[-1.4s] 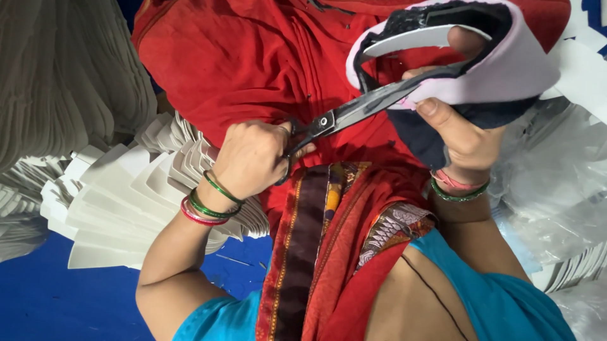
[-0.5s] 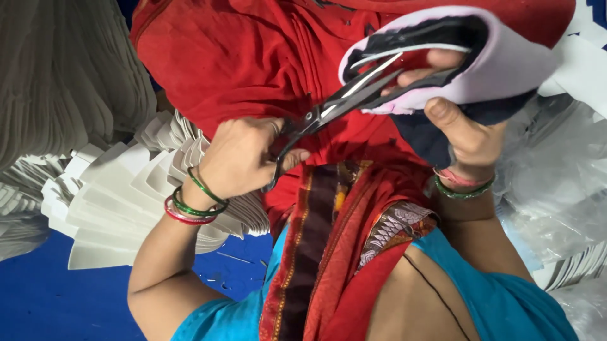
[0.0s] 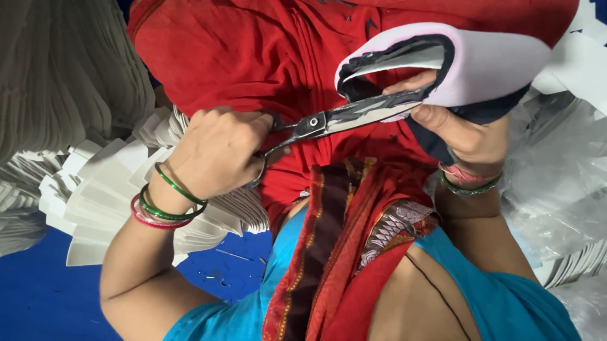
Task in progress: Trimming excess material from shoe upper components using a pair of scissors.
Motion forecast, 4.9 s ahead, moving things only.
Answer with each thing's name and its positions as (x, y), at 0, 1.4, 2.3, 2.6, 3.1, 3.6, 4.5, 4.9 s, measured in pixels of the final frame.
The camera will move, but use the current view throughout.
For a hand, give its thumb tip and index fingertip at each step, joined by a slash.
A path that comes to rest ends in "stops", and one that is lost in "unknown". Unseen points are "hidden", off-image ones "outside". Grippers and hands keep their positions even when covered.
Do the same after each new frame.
black-handled metal scissors: (318, 122) (302, 83) (333, 104) (337, 106) (341, 107) (343, 102) (297, 100) (356, 95)
pink and navy shoe upper: (460, 71) (431, 57) (467, 42) (458, 42) (447, 41) (464, 45) (432, 32) (495, 36)
left hand: (271, 154)/(259, 135) (310, 120)/(272, 108) (295, 144)/(287, 104) (304, 142)/(290, 124) (315, 143)/(297, 128) (318, 119)/(300, 120) (317, 111)/(286, 109) (354, 130)/(308, 117)
right hand: (417, 110)/(415, 89) (455, 65)/(466, 39) (449, 60)/(470, 30) (434, 71)/(450, 36) (452, 65)/(447, 33) (439, 72)/(456, 35) (470, 24)/outside (469, 54)/(490, 14)

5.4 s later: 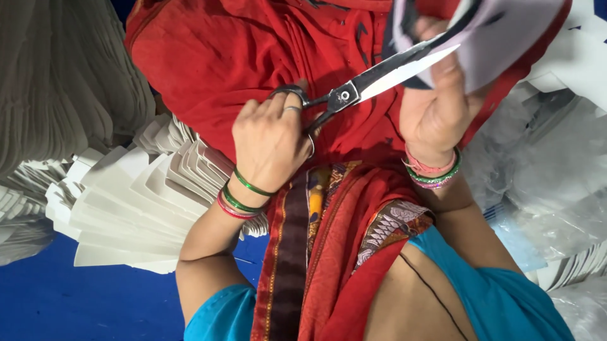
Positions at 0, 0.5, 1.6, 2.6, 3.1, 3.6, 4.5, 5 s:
black-handled metal scissors: (346, 95) (339, 107) (329, 108) (354, 130) (359, 131) (324, 113) (319, 104) (323, 115)
pink and navy shoe upper: (479, 33) (399, 42) (443, 37) (370, 41) (370, 41) (429, 41) (476, 54) (480, 48)
left hand: (314, 126)/(295, 95) (328, 129)/(277, 63) (311, 136)/(279, 94) (332, 189)/(354, 184) (332, 183)/(358, 187) (333, 172)/(334, 142) (255, 119)/(251, 103) (289, 129)/(272, 125)
right hand: (446, 58)/(462, 24) (433, 75)/(403, 14) (441, 61)/(439, 32) (407, 78)/(402, 71) (393, 102)/(386, 88) (495, 38)/outside (441, 83)/(473, 27) (442, 63)/(482, 17)

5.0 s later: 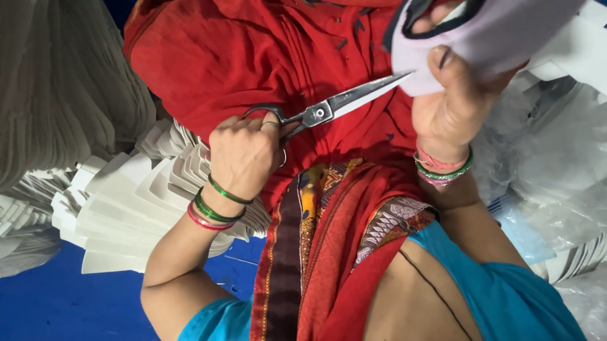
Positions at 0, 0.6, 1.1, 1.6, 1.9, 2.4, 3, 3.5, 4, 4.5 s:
black-handled metal scissors: (321, 113) (322, 98) (325, 102) (328, 99) (328, 100) (337, 99) (316, 113) (336, 108) (351, 108) (342, 110)
pink and navy shoe upper: (474, 38) (460, 41) (449, 41) (446, 43) (439, 44) (406, 42) (439, 44) (441, 47) (439, 53) (440, 38)
left hand: (287, 128)/(269, 124) (278, 121)/(273, 91) (289, 137)/(280, 116) (298, 119)/(282, 114) (306, 124)/(289, 122) (328, 138)/(312, 143) (306, 147)/(284, 137) (321, 150)/(294, 134) (348, 147)/(316, 159) (345, 166)/(340, 175)
right hand: (438, 56)/(476, 7) (427, 72)/(458, 18) (425, 71)/(436, 23) (425, 64)/(425, 36) (420, 62)/(420, 30) (426, 48)/(415, 18) (455, 52)/(441, 4) (417, 65)/(458, 14) (419, 65)/(459, 25) (457, 38)/(473, 3)

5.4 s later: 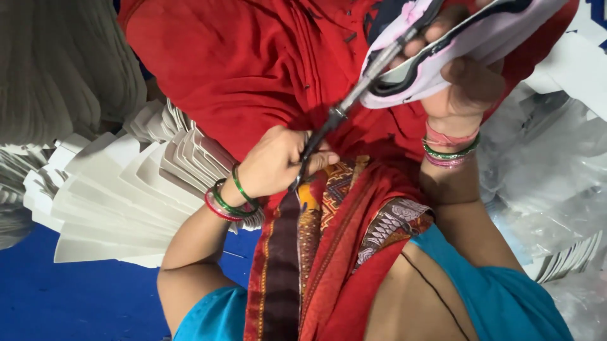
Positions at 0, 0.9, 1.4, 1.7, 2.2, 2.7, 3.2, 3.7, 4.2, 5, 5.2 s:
black-handled metal scissors: (340, 113) (333, 104) (261, 78) (335, 53) (273, 105) (330, 111) (316, 88) (358, 46) (354, 33) (313, 13) (301, 50)
pink and navy shoe upper: (446, 47) (462, 53) (424, 47) (422, 54) (428, 49) (463, 40) (388, 74) (382, 96) (383, 113) (349, 52) (349, 54)
left hand: (331, 159)/(312, 161) (322, 138)/(287, 132) (317, 114)/(305, 93) (370, 76)/(352, 65) (347, 106)/(334, 87) (308, 142)/(292, 103) (355, 135)/(332, 128) (361, 71)/(340, 44) (364, 73)/(335, 66) (325, 26)/(330, 32) (318, 33)/(328, 38)
right hand: (448, 71)/(469, 5) (457, 69)/(467, 17) (451, 47)/(448, 15) (428, 46)/(423, 12) (443, 32)/(435, 17) (476, 49)/(491, 18) (458, 32)/(432, 25) (380, 55)/(356, 14) (399, 70)/(383, 54) (394, 23)/outside (393, 22)/(418, 2)

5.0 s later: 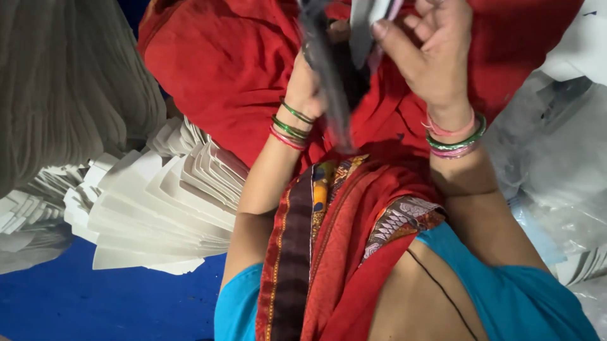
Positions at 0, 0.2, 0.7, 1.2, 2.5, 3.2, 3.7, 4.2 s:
black-handled metal scissors: (311, 24) (302, 59) (319, 91) (272, 32) outside outside (235, 77) (138, 66)
pink and navy shoe upper: (346, 57) (346, 58) (358, 61) (332, 75) (265, 1) (272, 7) (325, 29) (282, 41)
left hand: (323, 35)/(328, 39) (317, 41)/(327, 46) (339, 77)/(348, 71) (285, 31)/(300, 28) outside outside (294, 47)/(276, 44) (239, 44)/(227, 44)
right hand: (386, 26)/outside (385, 26)/(406, 5) (400, 33)/(406, 24) (363, 90)/(372, 40) unknown

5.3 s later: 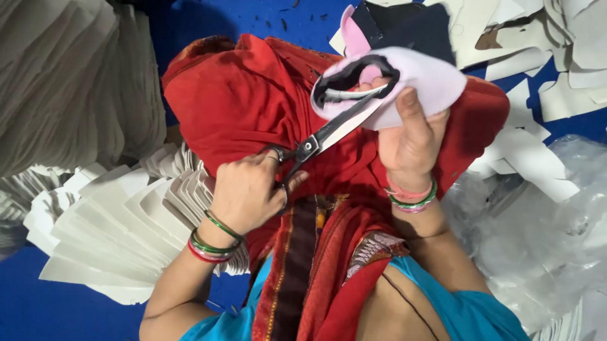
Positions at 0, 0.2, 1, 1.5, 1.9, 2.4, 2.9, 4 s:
black-handled metal scissors: (310, 147) (321, 142) (340, 146) (316, 105) (306, 41) (279, 38) (257, 35) (358, 39)
pink and navy shoe upper: (403, 81) (417, 80) (412, 83) (405, 66) (387, 67) (376, 66) (372, 78) (376, 106)
left hand: (301, 175)/(271, 170) (310, 171)/(280, 165) (335, 181)/(308, 185) (320, 139)/(301, 140) (317, 84)/(290, 86) (287, 34)/(278, 24) (277, 29)/(271, 21) (379, 82)/(352, 47)
right hand: (410, 96)/(398, 73) (412, 98)/(407, 75) (394, 97)/(402, 74) (430, 87)/(424, 64) (468, 66)/(431, 45) (420, 73)/(397, 64) (431, 57)/(411, 59) (302, 118)/(286, 80)

